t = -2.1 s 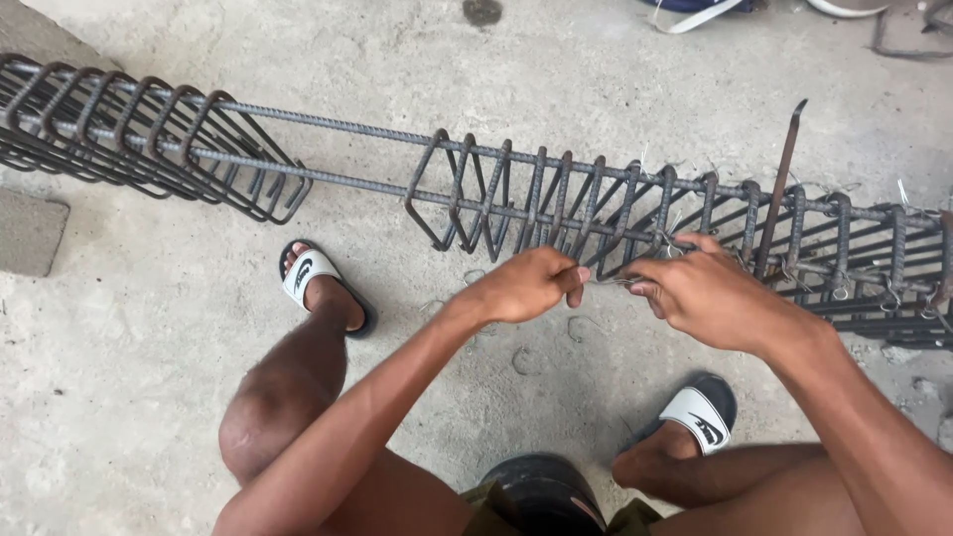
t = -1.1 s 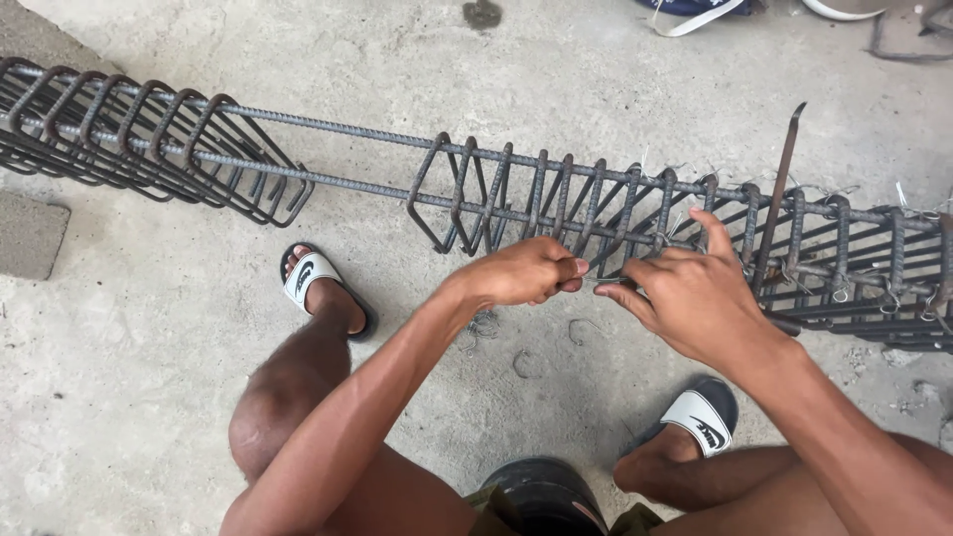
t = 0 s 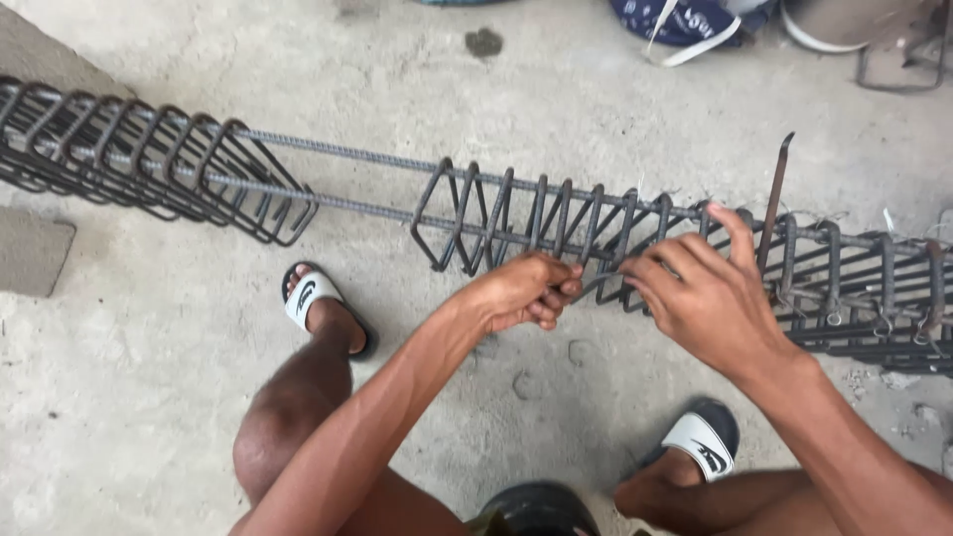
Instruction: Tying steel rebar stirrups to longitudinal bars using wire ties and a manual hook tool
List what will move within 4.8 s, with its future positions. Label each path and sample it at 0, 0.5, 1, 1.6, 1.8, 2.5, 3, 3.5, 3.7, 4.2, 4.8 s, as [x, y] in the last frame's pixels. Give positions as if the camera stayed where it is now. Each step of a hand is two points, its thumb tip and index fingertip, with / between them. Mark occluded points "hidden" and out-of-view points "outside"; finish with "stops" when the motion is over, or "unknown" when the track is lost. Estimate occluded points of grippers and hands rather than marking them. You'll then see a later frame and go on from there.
thin wire tie: [600, 278] [597, 291] [664, 255] [684, 250] [701, 258] [665, 274] [633, 315] [627, 298] [624, 299] [618, 298] [619, 288]
left hand: [575, 274]/[570, 292] [576, 285]/[557, 309] [523, 198]/[522, 210] [553, 256]/[549, 232] [586, 256]/[600, 231] [596, 277]/[620, 237] [579, 230]/[585, 236] [594, 263]/[592, 256] [592, 269]/[596, 261] [591, 261]/[593, 245] [585, 247]/[583, 241]
right hand: [643, 277]/[632, 267] [652, 295]/[621, 288] [679, 257]/[682, 251] [712, 263]/[724, 260] [731, 279]/[739, 283] [702, 321]/[702, 315] [652, 335]/[652, 340] [642, 320]/[647, 320] [639, 321]/[646, 323] [625, 319]/[626, 311] [626, 308]/[617, 315]

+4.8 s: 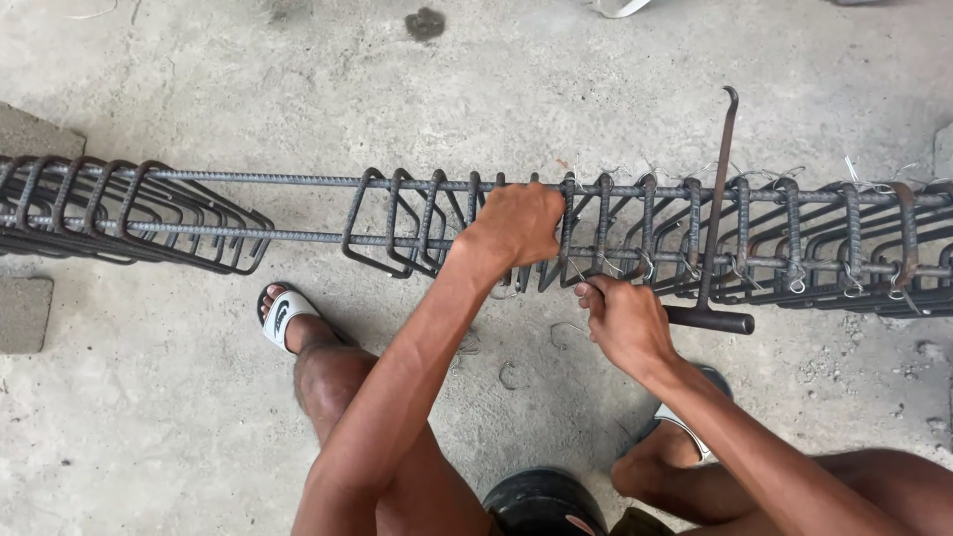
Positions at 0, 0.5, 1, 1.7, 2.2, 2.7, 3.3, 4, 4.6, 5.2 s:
T-handled steel hook tool: [716, 205] [716, 205] [716, 205] [716, 205] [716, 205] [716, 205] [703, 231] [719, 215] [705, 441] [620, 391]
thin wire tie: [576, 272] [567, 270] [570, 278] [600, 271] [602, 271] hidden hidden hidden [569, 266] [563, 271]
left hand: [536, 234]/[535, 228] [548, 230]/[544, 231] [542, 236]/[548, 229] [560, 263]/[565, 249] [561, 247]/[561, 241] [570, 259]/[566, 253] [561, 257]/[556, 237] [562, 255]/[556, 243] [556, 259]/[557, 258] [561, 260]/[561, 267]
right hand: [585, 293]/[579, 300] [576, 284]/[559, 299] [576, 282]/[566, 301] [594, 256]/[585, 271] [602, 277]/[603, 306] [728, 271]/[753, 261] [729, 291]/[729, 250] [727, 245]/[750, 272] [764, 445]/[756, 420] [689, 389]/[683, 367]

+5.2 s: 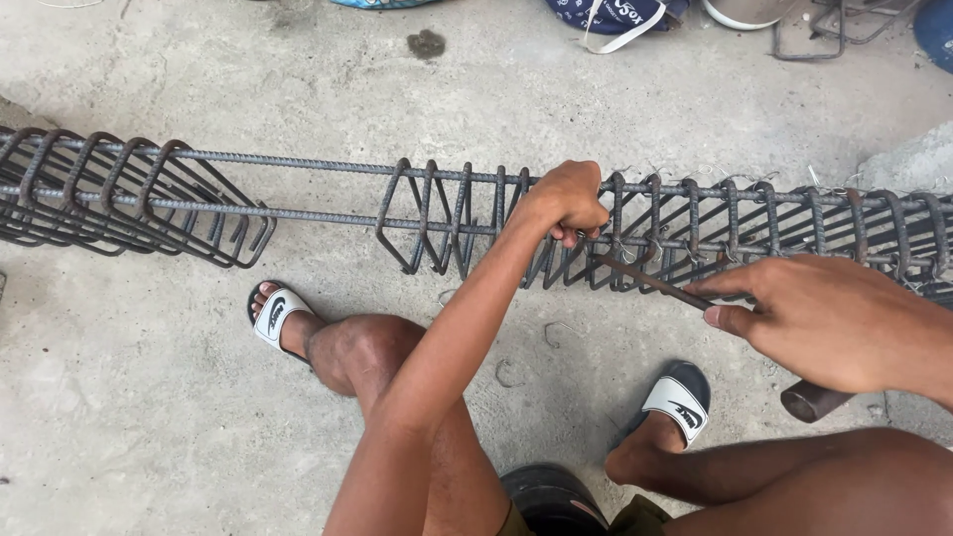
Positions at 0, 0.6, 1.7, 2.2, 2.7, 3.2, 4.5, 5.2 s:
T-handled steel hook tool: [685, 296] [674, 293] [637, 333] [642, 333] [637, 333] [669, 332] [645, 350] [644, 359]
thin wire tie: [587, 241] [582, 237] [582, 239] [597, 237] [603, 238] [608, 228] stops
left hand: [586, 231]/[586, 236] [589, 238]/[581, 234] [578, 231]/[574, 233] [577, 229]/[570, 232] [578, 229]/[573, 231] [580, 232]/[569, 228] [607, 210]/[567, 210] [464, 347]/[454, 348]
right hand: [724, 310]/[710, 302] [720, 315]/[717, 312] [668, 385]/[647, 367] [673, 381]/[646, 365] [663, 379]/[638, 363] [706, 370]/[684, 356] [679, 365]/[690, 377] [679, 370]/[680, 380]

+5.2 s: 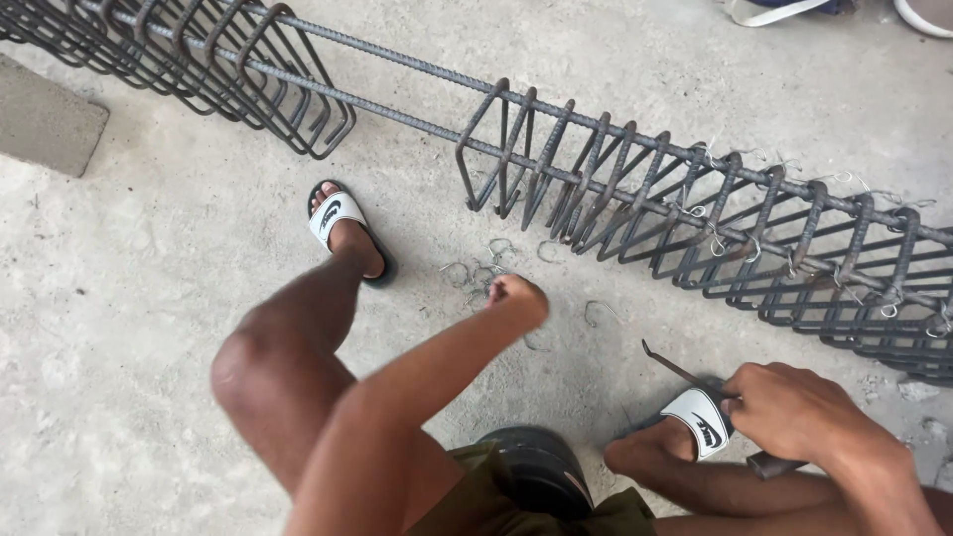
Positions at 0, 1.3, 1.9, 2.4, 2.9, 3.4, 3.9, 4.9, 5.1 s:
T-handled steel hook tool: [707, 389] [728, 418] [781, 417] [840, 366] [841, 306] [816, 324] [808, 317] [869, 287] [830, 280]
left hand: [507, 314]/[497, 313] [513, 298]/[505, 296] [512, 295]/[513, 298] [592, 293]/[574, 308] [677, 222]/[637, 202] [666, 218]/[642, 209] [663, 219]/[648, 215] [665, 215]/[644, 194] [654, 230]/[637, 195]
right hand: [743, 412]/[739, 422] [763, 448]/[764, 467] [847, 472]/[826, 448] [903, 438]/[909, 413] [901, 384]/[896, 359] [868, 393]/[863, 368] [863, 387]/[855, 367] [914, 369]/[915, 344] [859, 346]/[857, 311]

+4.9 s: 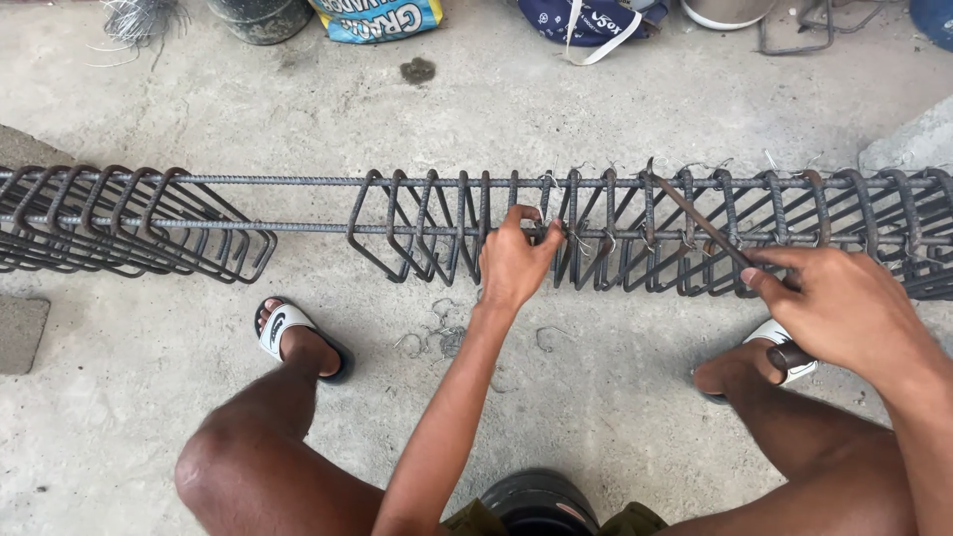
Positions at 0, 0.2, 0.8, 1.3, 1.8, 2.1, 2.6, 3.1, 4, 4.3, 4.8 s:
T-handled steel hook tool: [712, 232] [669, 234] [527, 197] [527, 196] [527, 201] [531, 200] [525, 201] [535, 182] [675, 154] [650, 159] [621, 153]
thin wire tie: hidden hidden hidden hidden hidden hidden hidden hidden [458, 221] [456, 229] [471, 242]
left hand: [554, 226]/[535, 215] [551, 241]/[530, 217] [554, 242]/[541, 226] [556, 243]/[537, 228] [558, 242]/[537, 228] [557, 242]/[536, 229] [559, 243]/[538, 228] [555, 243]/[534, 229] [453, 239]/[468, 212] [452, 231]/[462, 207] [464, 240]/[479, 217]
right hand: [763, 282]/[763, 264] [718, 278]/[711, 253] [599, 243]/[584, 227] [598, 247]/[585, 227] [594, 244]/[582, 223] [594, 243]/[581, 223] [588, 242]/[578, 222] [604, 229]/[591, 208] [729, 218]/[727, 198] [730, 241]/[720, 202] [688, 209]/[680, 186]

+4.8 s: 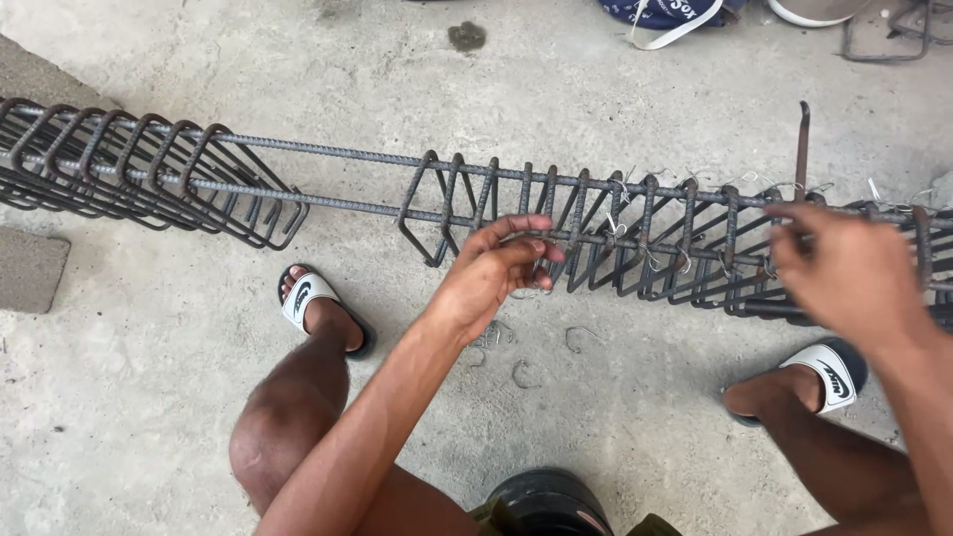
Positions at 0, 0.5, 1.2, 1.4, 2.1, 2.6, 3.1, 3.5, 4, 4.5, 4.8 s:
thin wire tie: [542, 253] [594, 301] [618, 307] [624, 307] [618, 311] [621, 344] [598, 328] [591, 329] [594, 325] [597, 300] [598, 296]
left hand: [536, 251]/[553, 226] [588, 304]/[598, 276] [616, 293]/[624, 334] [619, 295]/[622, 338] [608, 302]/[595, 340] [594, 331]/[574, 364] [580, 314]/[571, 346] [578, 312]/[562, 346] [587, 311]/[576, 338] [587, 295]/[583, 324] [574, 282]/[570, 316]
right hand: [784, 237]/[777, 210] [611, 317]/[606, 302] [628, 323]/[612, 305] [628, 327]/[620, 320] [627, 326]/[634, 331] [626, 359]/[627, 369] [609, 338]/[597, 355] [630, 348]/[610, 345] [603, 343]/[613, 333] [623, 309]/[622, 308] [628, 310]/[630, 301]

